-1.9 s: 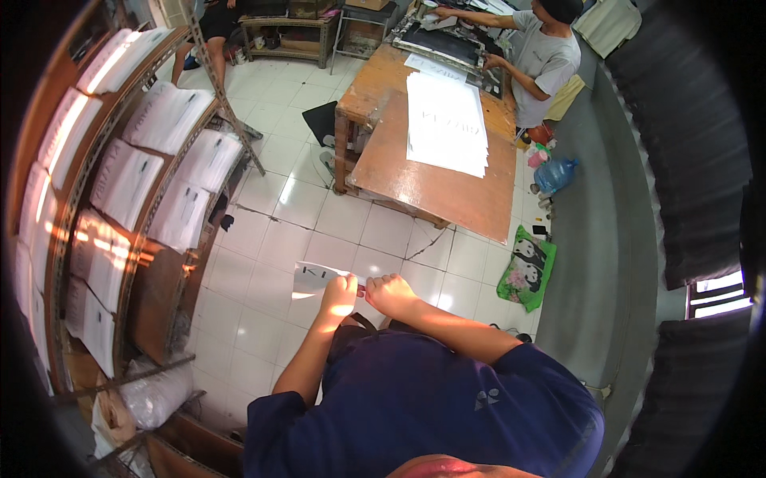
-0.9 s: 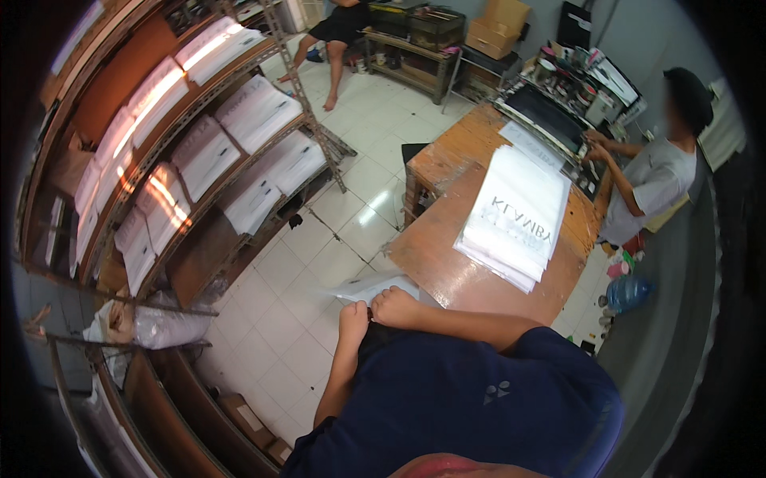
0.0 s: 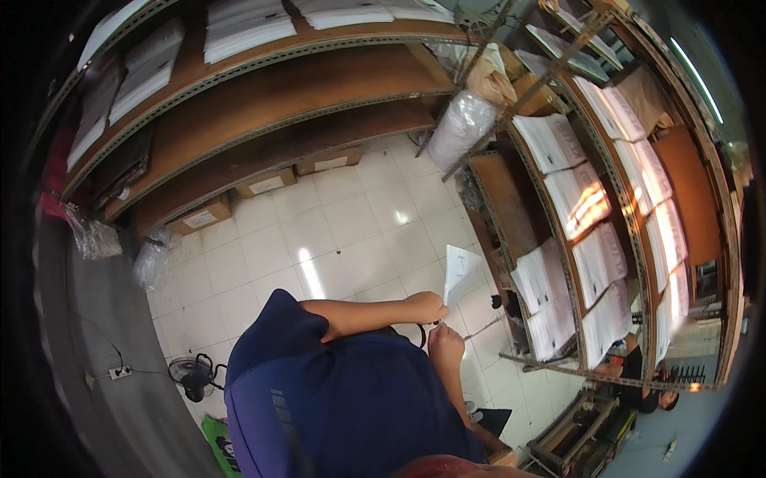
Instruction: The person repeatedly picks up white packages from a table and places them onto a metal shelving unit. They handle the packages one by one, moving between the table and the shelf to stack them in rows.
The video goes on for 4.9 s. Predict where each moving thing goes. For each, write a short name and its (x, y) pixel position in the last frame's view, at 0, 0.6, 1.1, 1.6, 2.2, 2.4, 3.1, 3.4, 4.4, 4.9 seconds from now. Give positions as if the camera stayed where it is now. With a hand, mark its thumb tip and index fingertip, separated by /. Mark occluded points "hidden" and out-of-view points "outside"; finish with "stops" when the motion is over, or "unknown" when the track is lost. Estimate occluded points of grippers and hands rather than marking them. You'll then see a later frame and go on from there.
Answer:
white KLAMBY plastic bag: (458, 272) (417, 256) (455, 317) (422, 351) (416, 389) (417, 377) (401, 340) (372, 295) (397, 302) (416, 353)
left hand: (444, 311)/(434, 319) (426, 266)/(419, 277) (462, 309)/(455, 312) (431, 343)/(425, 348) (418, 379)/(412, 383) (416, 376)/(414, 378) (390, 314)/(389, 319) (369, 280)/(368, 285) (396, 288)/(392, 295) (419, 343)/(417, 346)
right hand: (439, 328)/(442, 334) (420, 308)/(425, 309) (439, 369)/(438, 374) outside outside outside outside (410, 433)/(402, 437) (428, 408)/(415, 409) outside/(332, 475)

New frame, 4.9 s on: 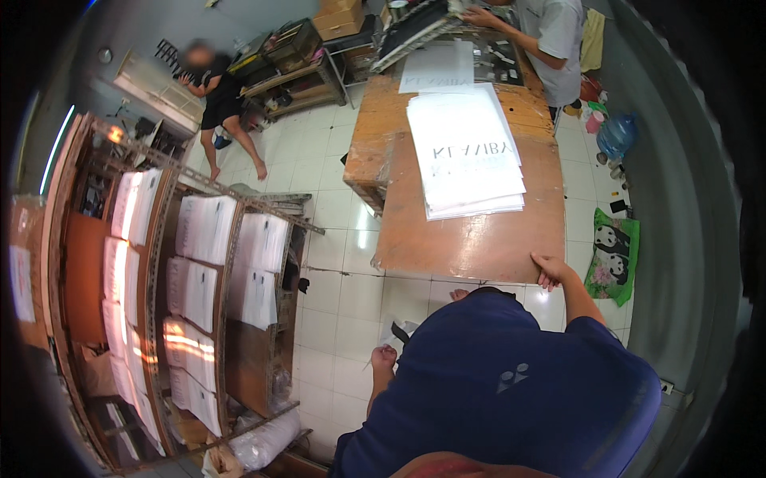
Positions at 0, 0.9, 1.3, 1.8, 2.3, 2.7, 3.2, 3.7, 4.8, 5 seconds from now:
white KLAMBY plastic bag: (390, 337) (404, 312) (410, 340) (460, 415) outside outside outside outside outside outside
white KLAMBY plastic bag: (437, 68) (437, 68) (415, 209) (394, 152) (347, 248) (346, 361) (352, 403) (373, 397) (417, 382) (424, 367)
left hand: (383, 346)/(386, 343) (386, 325)/(393, 322) (406, 373)/(409, 371) (463, 437)/(463, 434) outside outside outside outside outside outside
right hand: (535, 254)/(539, 273) (505, 222)/(509, 210) (465, 236)/(451, 222) (419, 231)/(425, 216) (362, 321)/(364, 317) (339, 423)/(345, 418) (337, 463)/(341, 458) (367, 477)/(370, 472) (414, 469)/(418, 465) (420, 460)/(423, 455)

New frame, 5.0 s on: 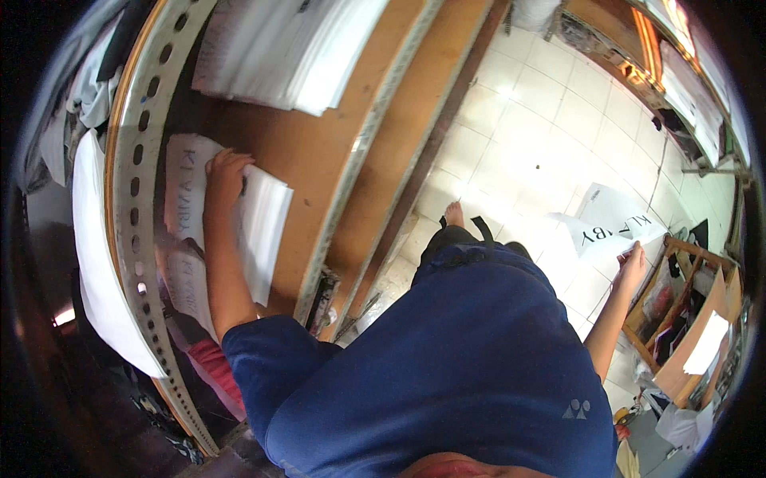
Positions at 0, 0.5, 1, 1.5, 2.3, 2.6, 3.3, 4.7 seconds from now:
white KLAMBY plastic bag: (610, 223) (572, 141) (593, 200) (625, 163) (357, 201) (242, 229) (198, 233) hidden
white KLAMBY plastic bag: hidden (712, 275) (712, 249) (710, 256) (567, 240) (503, 201) (370, 157) (687, 274)
left hand: (238, 166)/(249, 154) (500, 121)/(505, 127) (601, 182)/(594, 186) (616, 158)/(613, 162) (286, 213)/(290, 215) (177, 236)/(179, 235) (144, 212)/(140, 211) (582, 187)/(573, 200)
right hand: (636, 243)/(631, 243) (557, 171)/(559, 172) (633, 253)/(645, 256) (640, 260)/(642, 257) (604, 192)/(604, 190) (549, 165)/(551, 164) (470, 156)/(472, 155) (577, 222)/(581, 222)

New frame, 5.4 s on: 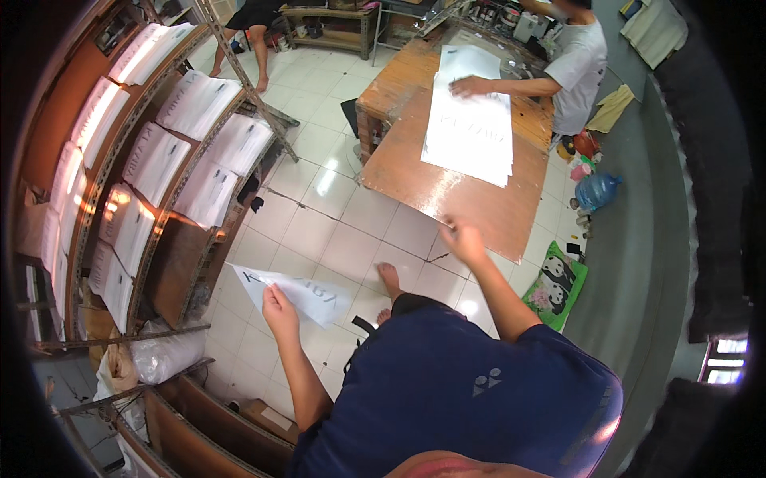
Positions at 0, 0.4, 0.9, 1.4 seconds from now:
white KLAMBY plastic bag: (293, 294) (264, 241) (205, 175) (143, 93)
white KLAMBY plastic bag: (468, 79) (414, 123) (379, 108) (336, 85)
left hand: (275, 286)/(282, 292) (237, 236)/(244, 239) (182, 192)/(184, 196) (121, 81)/(120, 88)
right hand: (441, 231)/(446, 220) (442, 174)/(445, 157) (357, 132)/(362, 134) (311, 34)/(316, 41)

